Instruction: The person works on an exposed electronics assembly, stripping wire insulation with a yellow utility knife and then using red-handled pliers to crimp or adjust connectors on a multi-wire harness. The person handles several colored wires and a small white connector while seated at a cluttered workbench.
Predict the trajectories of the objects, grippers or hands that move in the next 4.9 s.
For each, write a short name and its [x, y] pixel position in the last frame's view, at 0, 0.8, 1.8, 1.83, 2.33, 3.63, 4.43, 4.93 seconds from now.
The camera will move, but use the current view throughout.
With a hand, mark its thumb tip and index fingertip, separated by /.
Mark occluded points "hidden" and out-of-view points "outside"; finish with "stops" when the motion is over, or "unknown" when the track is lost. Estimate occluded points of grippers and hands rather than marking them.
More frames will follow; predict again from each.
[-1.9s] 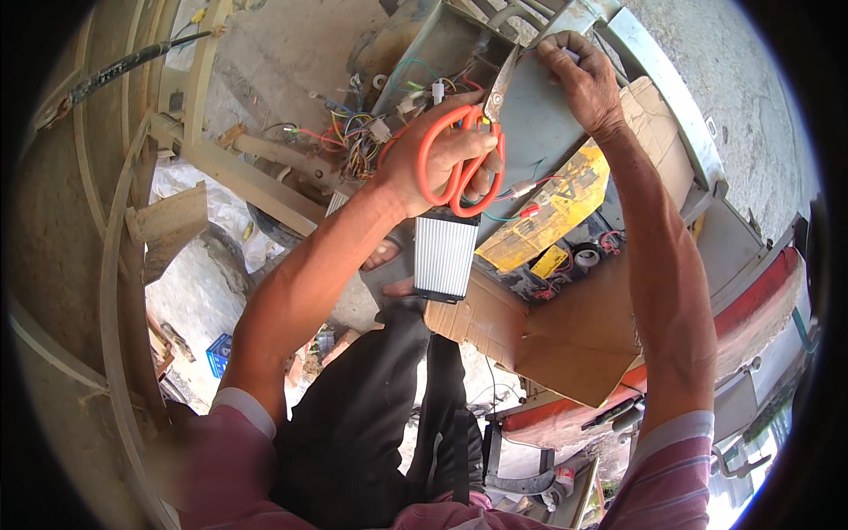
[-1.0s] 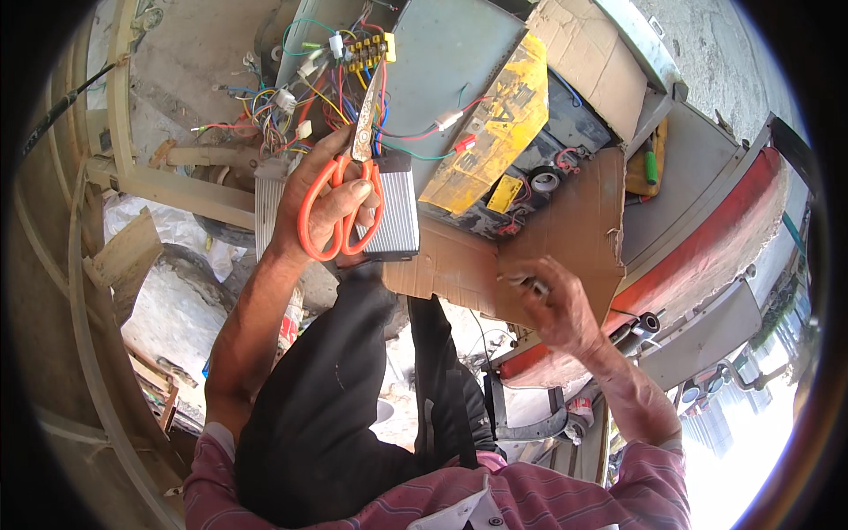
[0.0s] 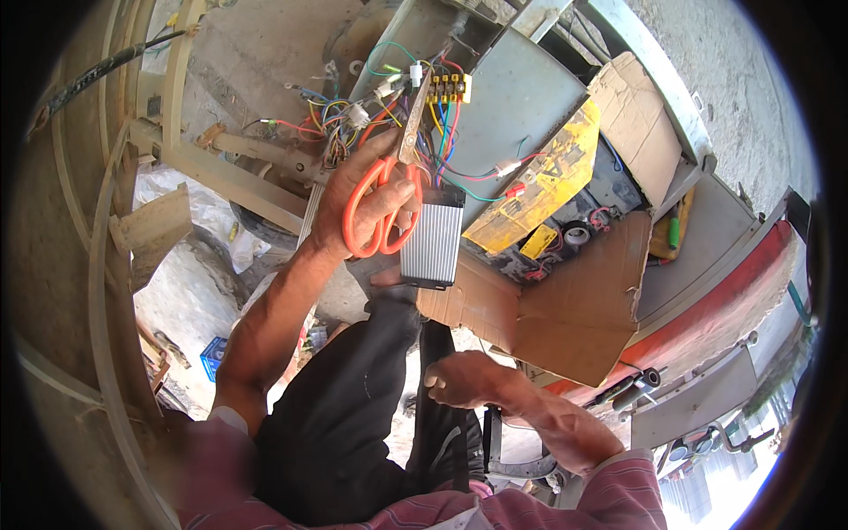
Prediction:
orange-handled scissors: [399, 170] [394, 143] [381, 54] [384, 49] [369, 11] outside outside [395, 70]
thin dark wire lead: [458, 40] [463, 37] [439, 29] [440, 28] [433, 21] [446, 22] [442, 18] [434, 18]
left hand: [409, 186]/[414, 135] [409, 157]/[409, 109] [408, 78]/[389, 26] [408, 72]/[389, 23] [402, 25]/outside outside [423, 3]/outside [403, 100]/[391, 79]
right hand: [434, 392]/[432, 381] [470, 47]/[482, 43] [447, 33]/[444, 22] [448, 33]/[444, 22] [444, 28]/[439, 22] [448, 27]/[444, 21] stops

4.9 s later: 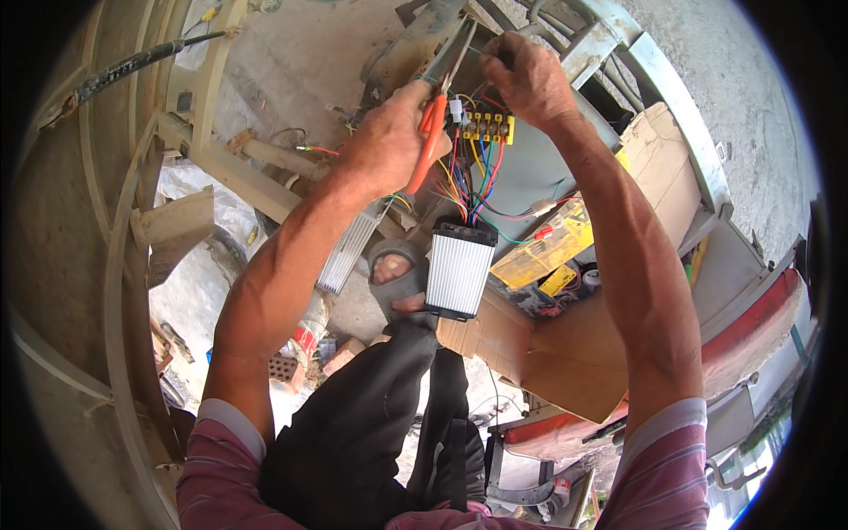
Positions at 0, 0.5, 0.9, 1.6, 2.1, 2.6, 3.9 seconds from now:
orange-handled scissors: [440, 103] [456, 111] [457, 109] [457, 121] [396, 100] [462, 32] [444, 110]
left hand: [446, 135]/[435, 112] [459, 129]/[444, 121] [459, 131]/[448, 121] [469, 134]/[488, 116] [420, 118]/[421, 94] [463, 28]/[451, 24] [440, 133]/[430, 108]

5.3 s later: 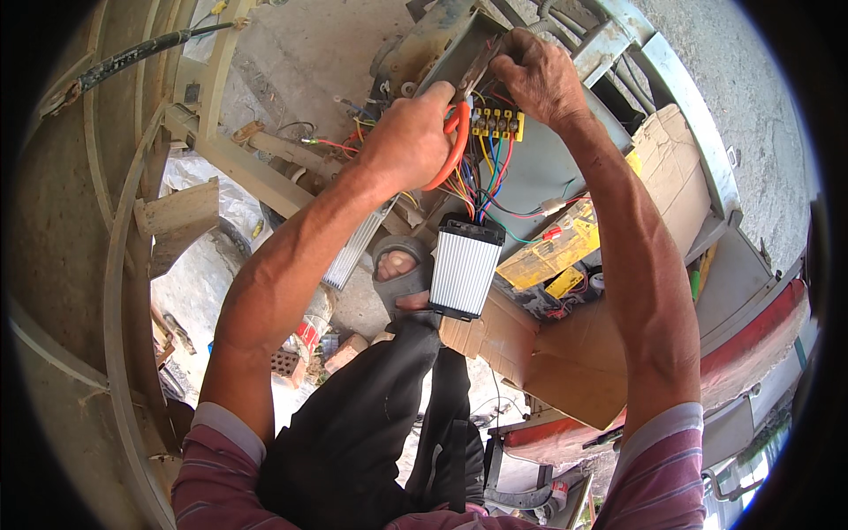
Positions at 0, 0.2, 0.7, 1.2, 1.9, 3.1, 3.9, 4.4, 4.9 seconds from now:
orange-handled scissors: [460, 109] [459, 108] [448, 110] [456, 110] [456, 112] [434, 109] [437, 116] [439, 119] [434, 113]
left hand: [453, 126]/[442, 115] [451, 126]/[440, 112] [447, 142]/[444, 117] [461, 137]/[446, 125] [448, 130]/[436, 115] [425, 132]/[418, 104] [425, 136]/[418, 116] [428, 137]/[418, 118] [435, 128]/[421, 109]

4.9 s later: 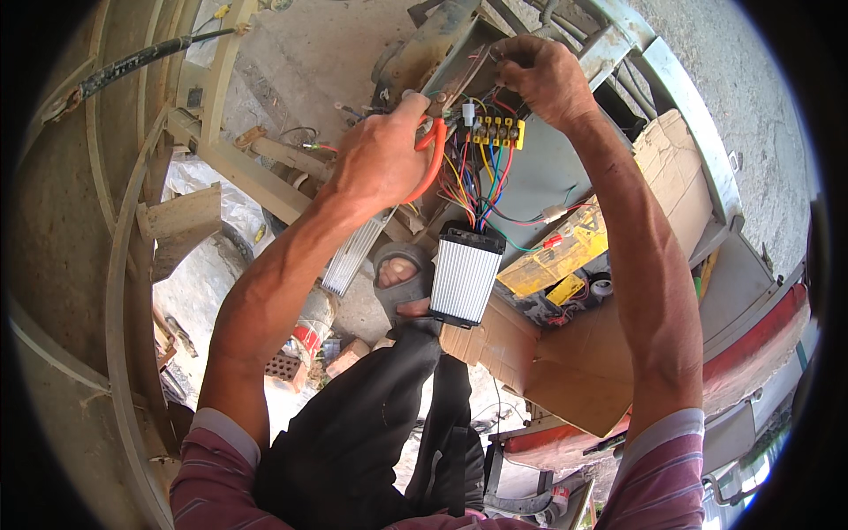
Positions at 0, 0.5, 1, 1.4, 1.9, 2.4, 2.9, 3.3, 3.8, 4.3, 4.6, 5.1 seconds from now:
orange-handled scissors: [435, 121] [473, 39] [474, 38] [472, 37] [435, 72] [446, 108] [453, 109] stops
left hand: [435, 136]/[422, 116] [484, 58]/[467, 41] [492, 59]/[473, 37] [489, 65]/[470, 38] [451, 108]/[442, 77] [440, 142]/[438, 126] [445, 136]/[441, 118] [452, 131]/[439, 127] [448, 140]/[442, 123] [446, 136]/[437, 120] [448, 138]/[439, 121] [448, 131]/[439, 123]

